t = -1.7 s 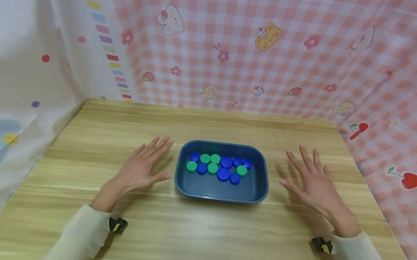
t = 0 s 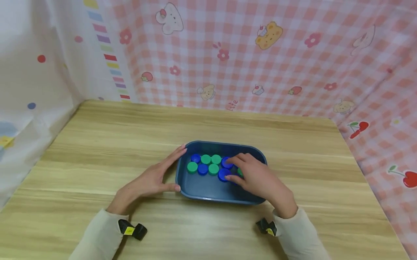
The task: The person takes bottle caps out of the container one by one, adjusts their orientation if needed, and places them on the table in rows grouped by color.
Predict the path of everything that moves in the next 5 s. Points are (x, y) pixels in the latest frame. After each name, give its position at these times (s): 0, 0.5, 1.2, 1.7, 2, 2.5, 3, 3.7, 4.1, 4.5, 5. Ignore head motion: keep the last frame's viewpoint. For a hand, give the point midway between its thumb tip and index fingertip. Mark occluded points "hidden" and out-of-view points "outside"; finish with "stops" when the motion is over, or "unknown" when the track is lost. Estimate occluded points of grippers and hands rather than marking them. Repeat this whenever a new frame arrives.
large blue bottle cap: (224, 175) (224, 175) (224, 175) (224, 174) (221, 174) (216, 178) (208, 191) (191, 215) (186, 221) (184, 226) (184, 225)
right hand: (224, 170) (221, 174) (221, 173) (221, 173) (218, 172) (213, 176) (205, 188) (190, 210) (186, 216) (184, 220) (185, 221)

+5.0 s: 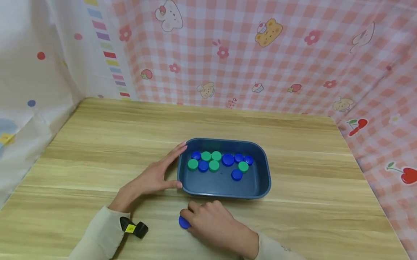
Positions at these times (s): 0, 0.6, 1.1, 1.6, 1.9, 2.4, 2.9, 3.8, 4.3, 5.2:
right hand: (185, 218) (185, 218) (182, 217) (196, 196) (210, 184) (228, 174) (232, 174) (232, 178) stops

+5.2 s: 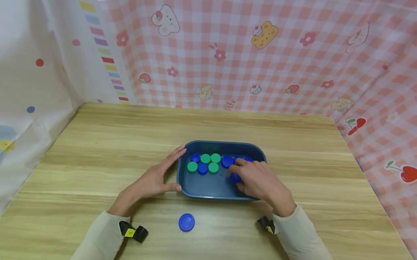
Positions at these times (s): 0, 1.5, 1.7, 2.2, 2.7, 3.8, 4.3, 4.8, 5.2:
small blue bottle cap: (235, 178) (215, 207) (210, 213) (204, 220) (200, 222) stops
right hand: (230, 178) (212, 205) (207, 210) (201, 217) (201, 216) (199, 217) (198, 217) (196, 219) (193, 213)

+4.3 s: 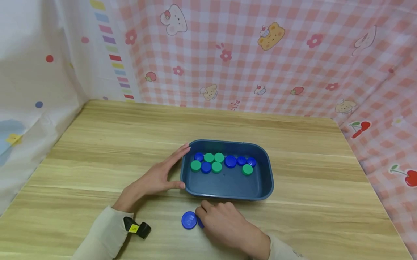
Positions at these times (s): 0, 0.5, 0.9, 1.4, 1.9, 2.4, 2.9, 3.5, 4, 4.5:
right hand: (201, 215) (199, 217) (197, 211) (210, 187) (225, 173) (238, 166) (244, 166) (242, 169) stops

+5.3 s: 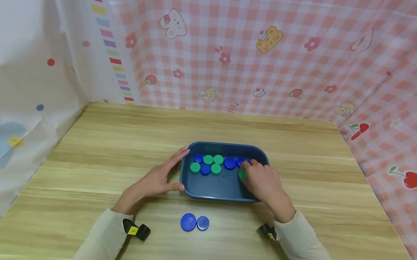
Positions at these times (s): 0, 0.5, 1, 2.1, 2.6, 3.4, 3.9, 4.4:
green bottle cap: (243, 174) (241, 175) (240, 176) (230, 190) (219, 208) (215, 223) (206, 235) (191, 245)
right hand: (240, 173) (238, 173) (237, 175) (225, 189) (215, 206) (213, 220) (204, 233) (187, 249)

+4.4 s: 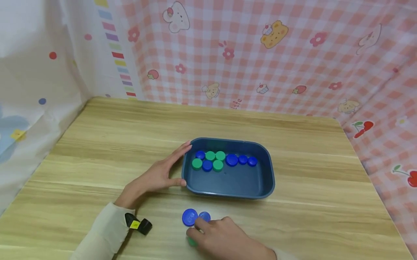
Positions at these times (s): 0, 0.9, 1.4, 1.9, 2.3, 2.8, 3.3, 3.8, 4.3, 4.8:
right hand: (189, 244) (185, 251) (184, 250) (184, 250) (184, 248) (188, 242) (208, 204) (229, 176) (237, 167) (243, 162)

